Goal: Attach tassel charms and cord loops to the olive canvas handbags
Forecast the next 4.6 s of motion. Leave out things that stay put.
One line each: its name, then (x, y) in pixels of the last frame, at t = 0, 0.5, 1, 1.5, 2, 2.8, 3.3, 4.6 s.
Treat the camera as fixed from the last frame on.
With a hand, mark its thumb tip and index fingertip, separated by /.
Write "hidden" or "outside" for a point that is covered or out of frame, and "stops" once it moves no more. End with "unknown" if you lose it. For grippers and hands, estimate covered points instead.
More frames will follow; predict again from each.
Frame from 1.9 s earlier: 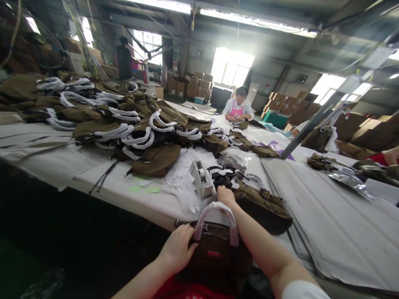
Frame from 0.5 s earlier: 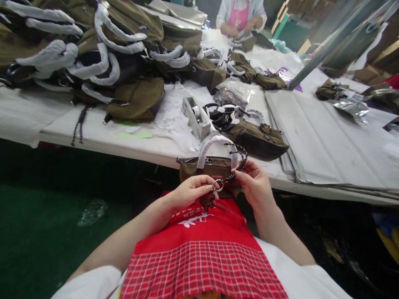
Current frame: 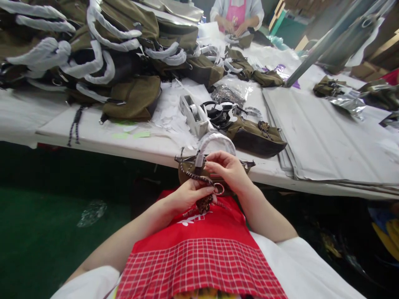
olive handbag with white-wrapped handles: (212, 173) (212, 173) (212, 173) (212, 173) (212, 173) (223, 174) (228, 170) (219, 175)
flower charm with braided cord and ring: (207, 195) (193, 185) (184, 181) (195, 177) (216, 180) (254, 174) (254, 166) hidden
left hand: (217, 189)/(218, 192) (199, 173)/(203, 179) (188, 182)/(193, 172) (197, 177)/(198, 179) (218, 177)/(215, 181) (231, 157)/(226, 160) (242, 156)/(234, 159) (238, 164)/(235, 168)
right hand: (210, 165)/(211, 161) (205, 176)/(207, 178) (202, 179)/(202, 184) (210, 174)/(209, 175) (221, 178)/(219, 183) (245, 172)/(244, 179) (246, 170)/(244, 175) (235, 173)/(232, 179)

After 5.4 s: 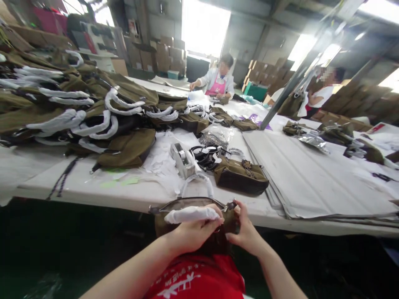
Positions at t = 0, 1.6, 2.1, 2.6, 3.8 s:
olive handbag with white-wrapped handles: (196, 226) hidden (239, 167) stops
olive handbag with white-wrapped handles: (128, 149) (133, 127) (186, 198) (203, 221) (196, 234)
left hand: (223, 219)/(221, 224) (98, 105)/(106, 110) (208, 244)/(204, 241) (176, 191)/(179, 182) (186, 231)/(184, 234)

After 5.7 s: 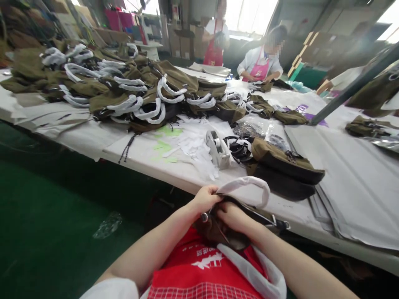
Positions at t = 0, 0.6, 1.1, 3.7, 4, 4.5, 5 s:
olive handbag with white-wrapped handles: (232, 223) (230, 220) (226, 210) (227, 210) (224, 210) (226, 226) (226, 223)
left hand: (226, 198)/(226, 195) (227, 199)/(226, 195) (216, 196)/(222, 193) (215, 202)/(215, 201) (214, 200)/(213, 184) (240, 205)/(235, 214) (231, 202)/(224, 209)
right hand: (217, 210)/(212, 215) (216, 211)/(213, 220) (235, 199)/(234, 203) (221, 208)/(214, 211) (225, 210)/(215, 210) (239, 210)/(232, 210) (230, 211)/(226, 212)

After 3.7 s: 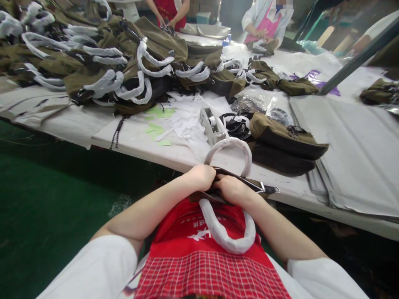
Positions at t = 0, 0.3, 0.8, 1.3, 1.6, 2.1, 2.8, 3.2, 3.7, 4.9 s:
olive handbag with white-wrapped handles: (224, 189) (221, 189) (223, 204) (223, 201) (224, 205) (222, 198) (237, 203) (228, 203) (221, 197) (221, 197)
left hand: (211, 184)/(211, 183) (208, 182)/(208, 167) (235, 186)/(229, 194) (225, 183)/(219, 190) (222, 184)/(219, 190) (221, 186)/(219, 181) (220, 192)/(218, 194) (218, 181)/(217, 185) (201, 152)/(198, 143) (207, 153)/(208, 158)
right hand: (217, 189)/(210, 191) (220, 191)/(210, 191) (235, 190)/(228, 190) (225, 191)/(222, 192) (216, 203)/(214, 210) (217, 200)/(214, 207) (222, 190)/(227, 200) (220, 160)/(218, 157) (215, 156)/(213, 158) (229, 147)/(229, 156)

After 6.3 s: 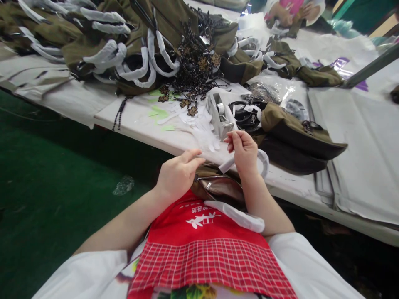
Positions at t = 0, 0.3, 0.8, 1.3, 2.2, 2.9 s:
thin pale strip: (234, 122) (225, 133) (221, 145) hidden hidden hidden
left hand: (196, 166)/(204, 161) (207, 184)/(202, 184) (203, 195)/(200, 195) (201, 184)/(200, 181) (200, 184)/(199, 183) (197, 183)/(198, 185)
right hand: (235, 134)/(227, 136) (227, 138)/(220, 137) (224, 144)/(218, 147) (208, 192)/(212, 199) (206, 193)/(208, 199) (201, 192)/(204, 196)

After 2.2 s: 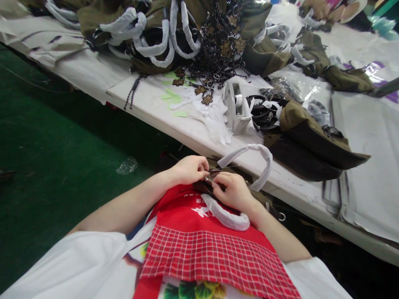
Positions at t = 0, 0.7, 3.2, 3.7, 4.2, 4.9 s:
olive handbag with white-wrapped handles: (226, 184) (226, 184) (238, 187) stops
thin pale strip: hidden hidden (214, 180) (220, 180) (224, 179) (226, 174)
left hand: (208, 174)/(206, 173) (206, 173)/(205, 175) (220, 149)/(215, 152) (223, 141)/(222, 145) (210, 134)/(207, 136) (226, 144)/(228, 143)
right hand: (214, 184)/(215, 190) (209, 183)/(211, 187) (215, 186)/(211, 192) (221, 185)/(217, 193) (225, 182)/(220, 190) (228, 179)/(222, 186)

